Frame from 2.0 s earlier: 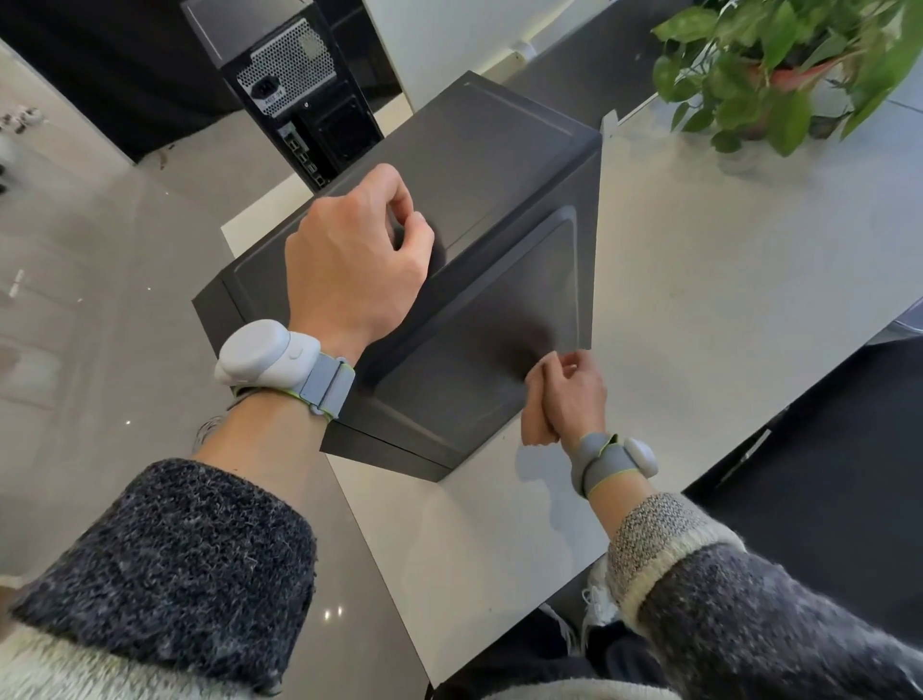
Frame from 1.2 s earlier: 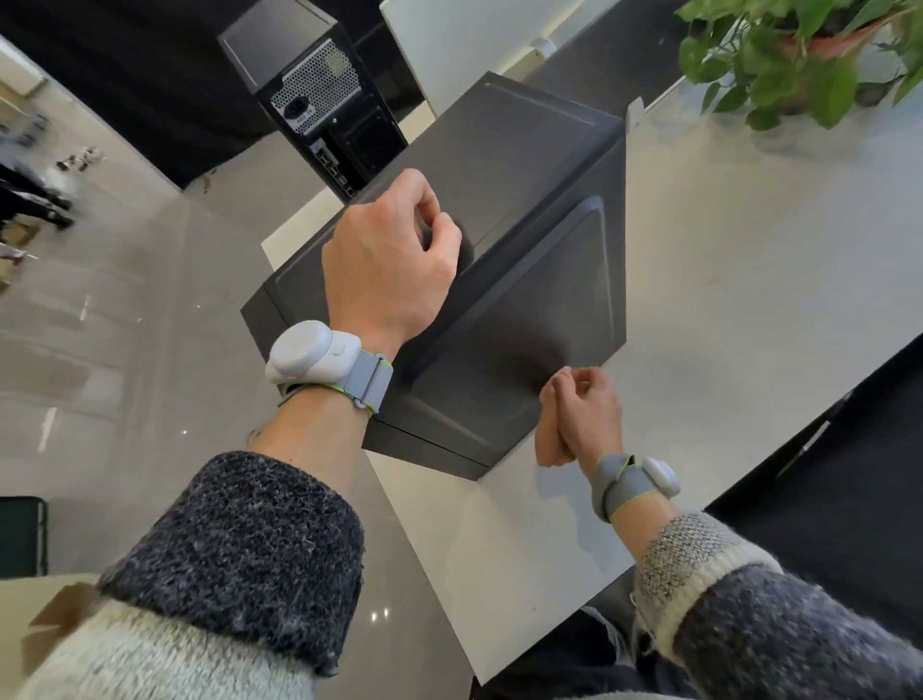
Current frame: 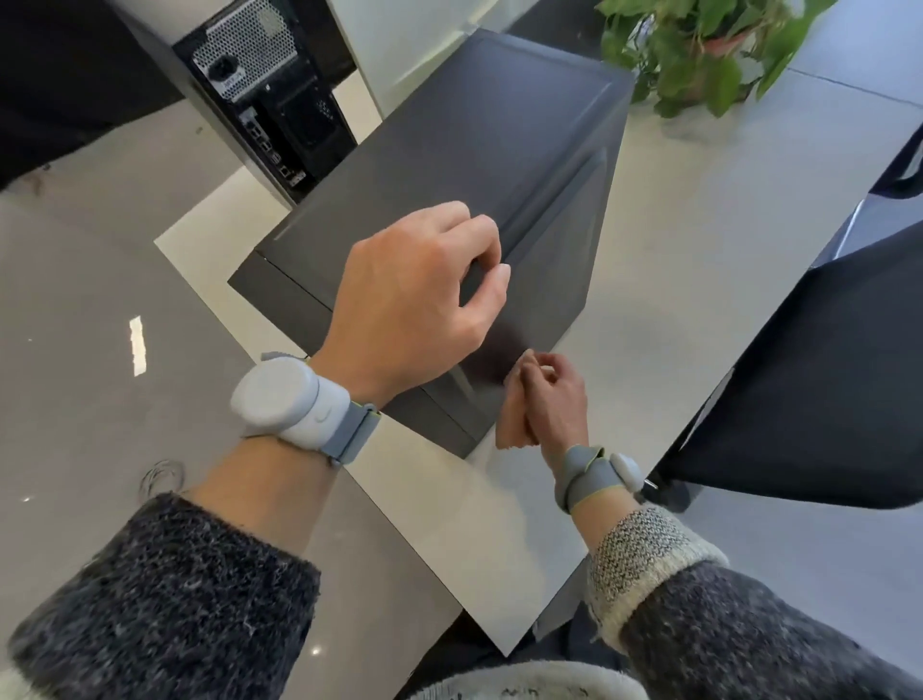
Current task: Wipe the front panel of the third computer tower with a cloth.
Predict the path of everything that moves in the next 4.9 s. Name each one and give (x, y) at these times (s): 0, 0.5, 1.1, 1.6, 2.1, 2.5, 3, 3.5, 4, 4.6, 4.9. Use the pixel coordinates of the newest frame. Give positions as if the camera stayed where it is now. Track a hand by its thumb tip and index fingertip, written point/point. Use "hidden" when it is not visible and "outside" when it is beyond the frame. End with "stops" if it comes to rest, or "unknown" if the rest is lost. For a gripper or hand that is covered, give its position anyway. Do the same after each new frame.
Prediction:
orange cloth: (513, 411) (502, 418) (490, 454) (451, 470) (424, 490) (427, 485) (464, 454) (490, 435) (507, 402) (530, 395) (543, 363)
left hand: (507, 255)/(484, 272) (512, 257)/(485, 272) (535, 296)/(502, 308) (538, 357)/(508, 348) (538, 378)/(506, 360) (533, 390)/(500, 368) (576, 342)/(542, 328) (636, 301)/(605, 294) (634, 296)/(615, 305) (613, 297)/(603, 303) (608, 290)/(598, 301)
right hand: (524, 359)/(519, 363) (519, 364)/(520, 369) (504, 409)/(498, 405) (476, 421)/(474, 415) (459, 441)/(454, 434) (463, 442)/(458, 437) (498, 422)/(489, 421) (516, 400)/(503, 404) (533, 361)/(525, 363) (550, 353)/(539, 361) (571, 322)/(565, 331)

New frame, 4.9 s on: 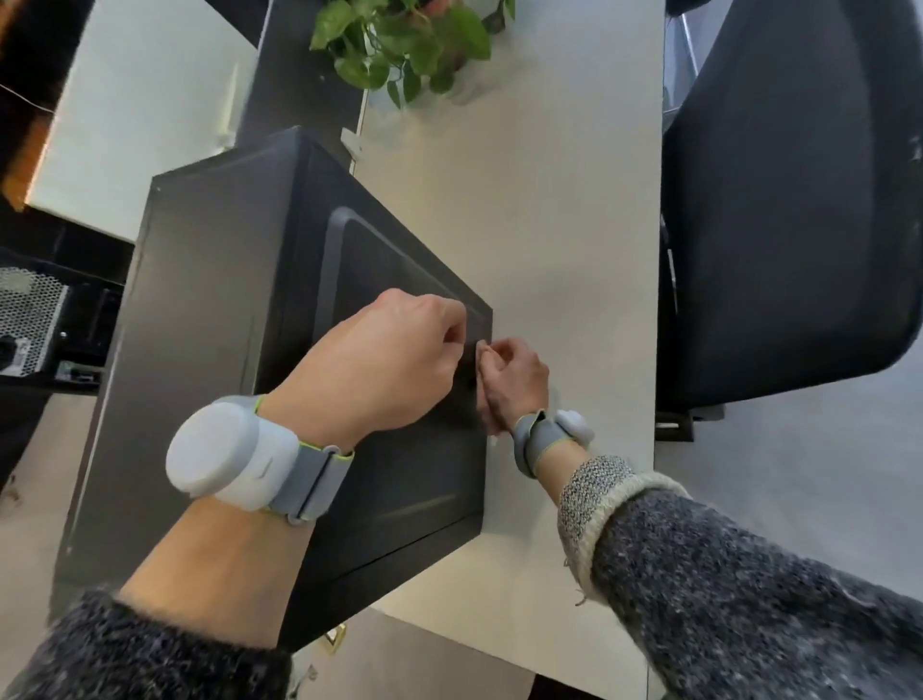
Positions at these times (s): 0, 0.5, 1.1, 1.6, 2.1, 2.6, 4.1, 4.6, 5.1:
orange cloth: (486, 400) (500, 387) (503, 360) (506, 481) (503, 462) (508, 463) (497, 390) (521, 466) (527, 641)
left hand: (456, 337)/(454, 354) (454, 340)/(448, 359) (458, 341)/(452, 360) (448, 342)/(448, 362) (436, 345)/(446, 361) (435, 342)/(447, 352) (451, 349)/(453, 365) (479, 446)/(474, 460) (467, 604)/(473, 614)
right hand: (484, 344)/(486, 354) (490, 332)/(490, 342) (488, 307)/(488, 316) (490, 435)/(488, 446) (486, 418)/(487, 435) (491, 413)/(491, 427) (448, 331)/(451, 307) (491, 429)/(497, 407) (495, 600)/(499, 616)

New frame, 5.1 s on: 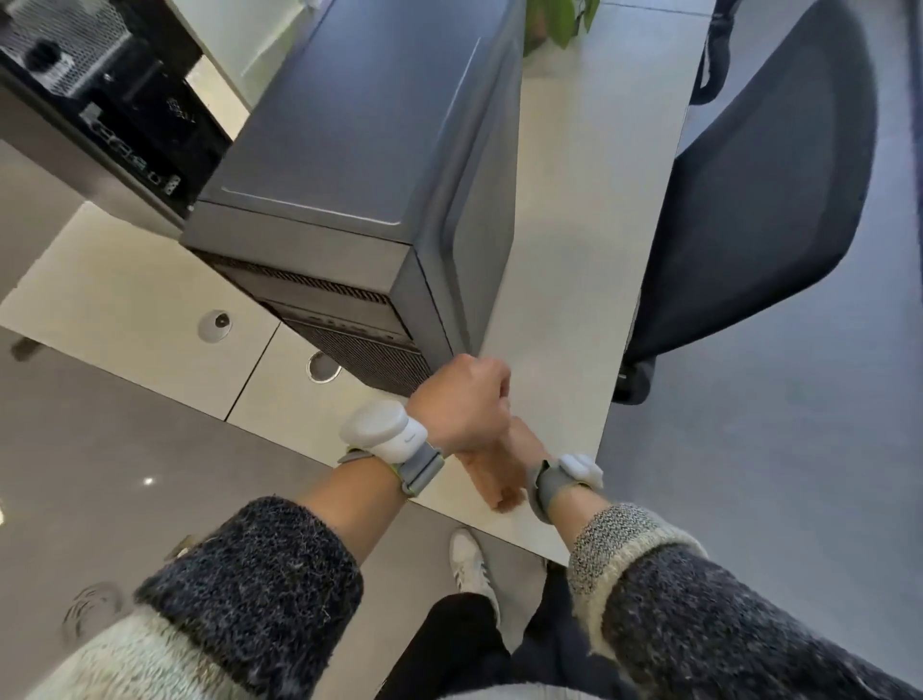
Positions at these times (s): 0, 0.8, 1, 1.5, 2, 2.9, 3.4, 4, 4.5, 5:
black computer tower: (389, 195) (394, 209) (400, 212) (528, 208) (524, 171) (487, 179) stops
orange cloth: (495, 483) (444, 427) (468, 412) (649, 358) (674, 247) (519, 357) (383, 332) (503, 404) (628, 567) (489, 549)
left hand: (498, 393)/(499, 404) (338, 349)/(309, 311) (342, 356)/(319, 328) (537, 389)/(513, 376) (623, 282)/(592, 314) (432, 347)/(451, 342) (315, 401)/(336, 397) (391, 412)/(407, 413) (456, 481)/(470, 480) (468, 537)/(470, 503)
right hand: (474, 449)/(475, 461) (424, 371)/(449, 327) (438, 361)/(462, 321) (664, 323)/(658, 288) (701, 225)/(676, 171) (520, 355)/(519, 345) (387, 345)/(384, 304) (501, 415)/(494, 400) (635, 541)/(639, 522) (514, 559)/(508, 516)

